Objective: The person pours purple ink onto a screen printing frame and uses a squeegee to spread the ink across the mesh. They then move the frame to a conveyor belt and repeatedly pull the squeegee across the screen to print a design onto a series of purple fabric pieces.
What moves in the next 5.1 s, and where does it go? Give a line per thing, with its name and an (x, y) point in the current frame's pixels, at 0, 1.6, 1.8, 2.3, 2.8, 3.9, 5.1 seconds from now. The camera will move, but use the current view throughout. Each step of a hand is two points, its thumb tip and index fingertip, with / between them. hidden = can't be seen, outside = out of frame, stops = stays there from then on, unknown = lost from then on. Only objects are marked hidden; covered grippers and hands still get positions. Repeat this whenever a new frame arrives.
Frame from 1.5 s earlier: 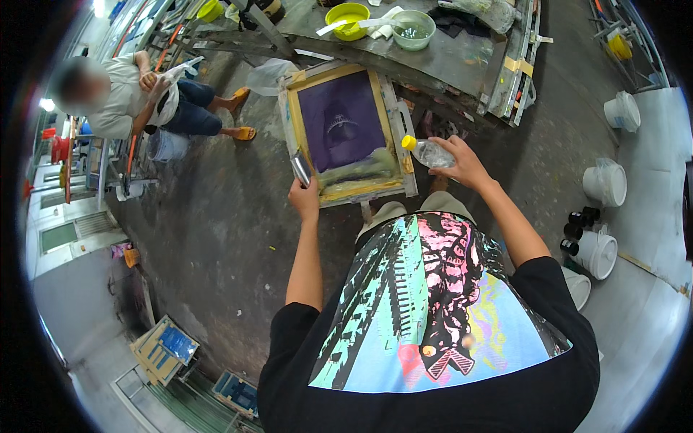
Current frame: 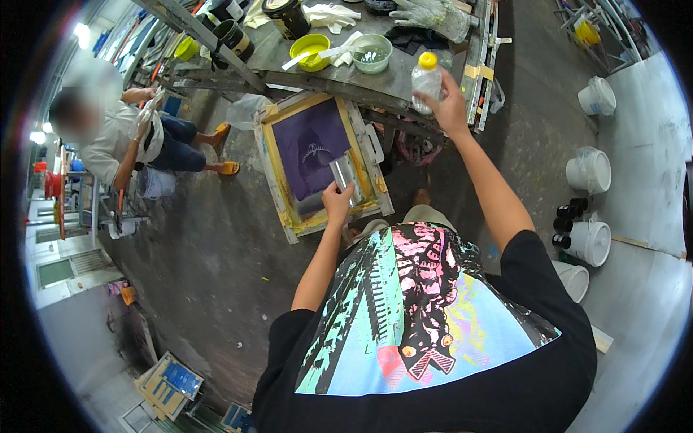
clear plastic bottle with yellow cap: (426, 84) (433, 67) stops
metal squeegee with yellow blade: (345, 179) (321, 183) (344, 165) (314, 197) (328, 173) (320, 183) (332, 171)
left hand: (350, 183)/(346, 187) (327, 193)/(321, 187) (342, 179)/(337, 166) (308, 215)/(304, 206) (336, 180)/(333, 183) (325, 189)/(319, 190) (326, 187)/(325, 172)
right hand: (414, 93)/(434, 67) (451, 224)/(455, 227) (452, 206)/(454, 207) (450, 220)/(453, 220) (447, 210)/(449, 210) (453, 221)/(455, 220) (458, 218)/(459, 217)

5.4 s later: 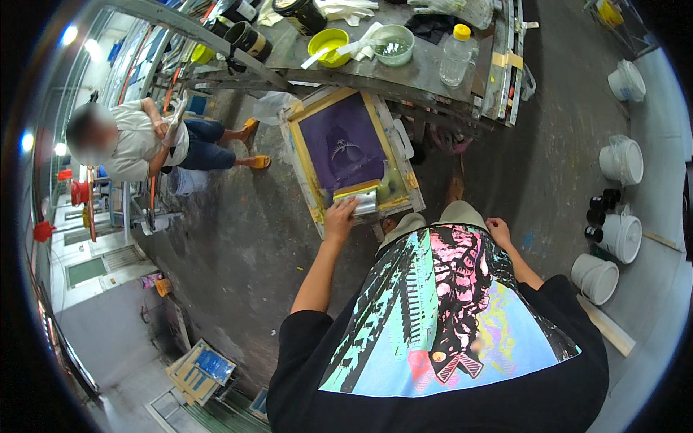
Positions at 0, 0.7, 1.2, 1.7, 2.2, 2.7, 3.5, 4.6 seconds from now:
clear plastic bottle with yellow cap: (456, 57) (456, 57) (444, 84) (430, 165) (406, 183) (409, 180) (441, 47) (440, 47)
metal squeegee with yellow blade: (356, 200) (340, 207) (359, 162) (324, 183) (323, 190) (314, 200) (330, 188) (317, 198)
left hand: (350, 215)/(355, 198) (338, 229)/(335, 220) (365, 167)/(364, 168) (332, 192)/(327, 194) (325, 198)/(322, 199) (320, 205)/(314, 206) (336, 196)/(332, 198) (329, 203)/(322, 203)
right hand: (486, 222)/(488, 220) (442, 61)/(482, 36) (429, 93)/(446, 69) (429, 185)/(430, 154) (417, 199)/(419, 178) (422, 196)/(420, 171) (425, 51)/(450, 31) unknown

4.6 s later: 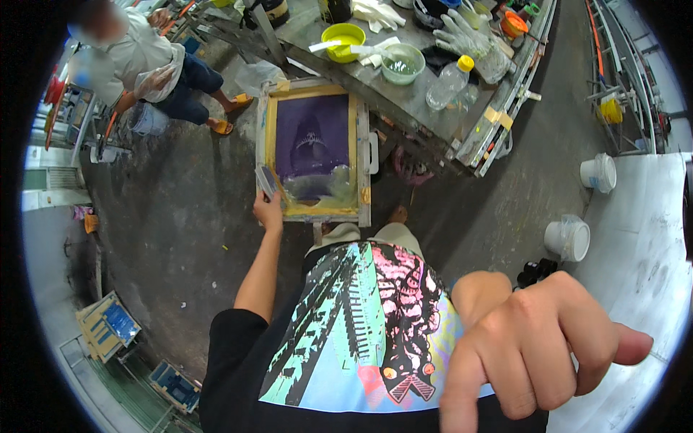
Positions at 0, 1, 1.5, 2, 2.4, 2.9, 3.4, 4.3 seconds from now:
metal squeegee with yellow blade: (267, 183) (329, 166) (258, 178) (302, 162) (331, 185) (307, 220) (295, 189) (214, 258)
left hand: (277, 191)/(270, 189) (331, 173)/(328, 174) (267, 188)/(260, 188) (300, 178)/(294, 171) (325, 200)/(332, 184) (301, 229)/(307, 218) (291, 208)/(287, 201) (216, 267)/(217, 263)

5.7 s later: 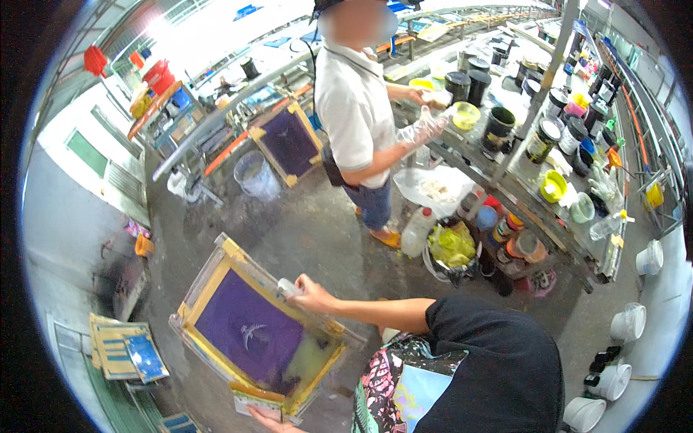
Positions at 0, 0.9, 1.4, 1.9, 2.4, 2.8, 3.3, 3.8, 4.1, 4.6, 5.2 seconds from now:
metal squeegee with yellow blade: (258, 402) (198, 217) (232, 127) (277, 85) (317, 60) (344, 48) (369, 44) (395, 35) (403, 28) (402, 29) (429, 18)
screen printing frame with purple mesh: (263, 330) (232, 173) (275, 105) (317, 75) (353, 56) (381, 48) (406, 46) (426, 37) (433, 31) (434, 31) (453, 21)
left hand: (247, 408)/(250, 396) (185, 214)/(194, 220) (224, 119)/(229, 127) (270, 78)/(276, 85) (313, 51)/(317, 58) (341, 39)/(343, 47) (368, 36)/(371, 44) (394, 28)/(396, 34) (402, 20)/(403, 26) (400, 23)/(401, 28) (428, 13)/(428, 18)
right hand: (288, 299)/(296, 290) (255, 151)/(262, 153) (296, 97)/(302, 101) (329, 71)/(336, 75) (357, 52)/(364, 57) (386, 42)/(393, 48) (410, 39)/(416, 44) (426, 32)/(431, 37) (440, 28)/(443, 33) (444, 25)/(447, 29) (462, 22)/(465, 26)

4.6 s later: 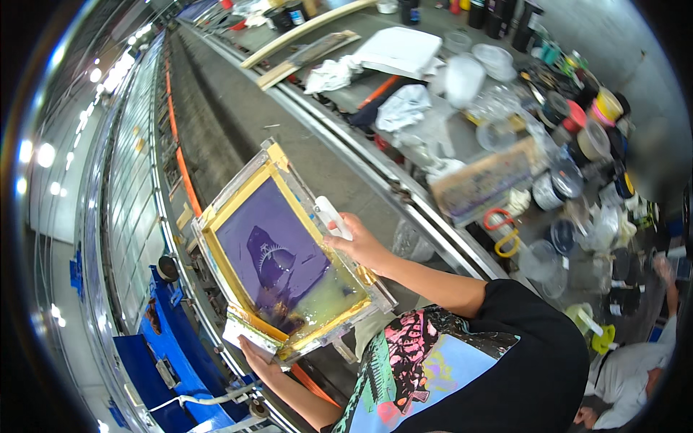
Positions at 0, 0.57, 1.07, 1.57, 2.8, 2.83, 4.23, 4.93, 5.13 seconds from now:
metal squeegee with yellow blade: (253, 333) (189, 216) (161, 170) (156, 135) (157, 94) (157, 93) (164, 71) (170, 61) (171, 61)
screen printing frame with purple mesh: (287, 254) (219, 154) (184, 117) (171, 97) (170, 71) (170, 71) (175, 56) (180, 49) (181, 49)
left hand: (238, 341)/(243, 329) (175, 215)/(183, 217) (151, 170)/(157, 172) (148, 136)/(154, 140) (152, 94)/(155, 97) (153, 93)/(156, 95) (161, 71)/(164, 73) (168, 60)/(169, 63) (168, 60)/(170, 63)
right hand: (323, 237)/(329, 228) (253, 135)/(262, 133) (207, 93)/(212, 95) (187, 78)/(191, 80) (179, 60)/(182, 62) (180, 60)/(183, 61) (181, 49)/(184, 49) (186, 43)/(188, 43) (186, 42)/(188, 43)

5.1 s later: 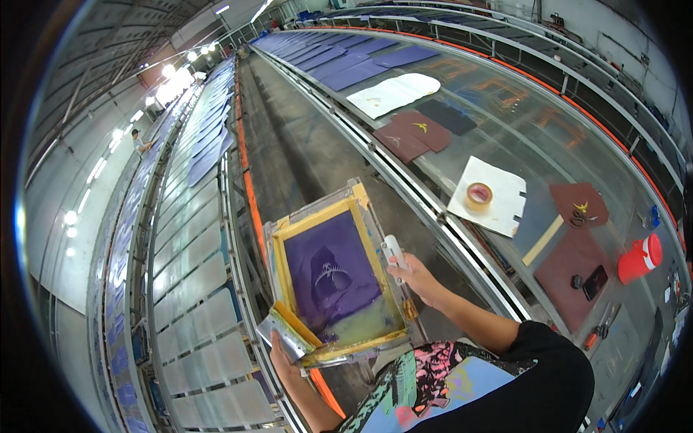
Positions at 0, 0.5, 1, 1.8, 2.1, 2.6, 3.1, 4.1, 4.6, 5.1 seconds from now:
metal squeegee with yellow blade: (288, 332) (298, 181) (363, 119) (394, 119) (395, 113) (431, 124) (425, 137) (409, 138) (420, 128) (400, 117)
screen printing frame with purple mesh: (337, 277) (349, 153) (404, 113) (427, 120) (428, 126) (428, 123) stops
left hand: (272, 333)/(279, 327) (289, 173)/(296, 180) (357, 110)/(360, 121) (392, 110)/(392, 121) (392, 110)/(391, 114) (429, 128)/(425, 126) (423, 138)/(421, 136) (402, 135)/(411, 136) (414, 132)/(414, 131) (396, 121)/(394, 120)
right hand: (391, 267)/(393, 259) (400, 162)/(404, 160) (447, 120)/(456, 118) (463, 138)/(468, 139) stops

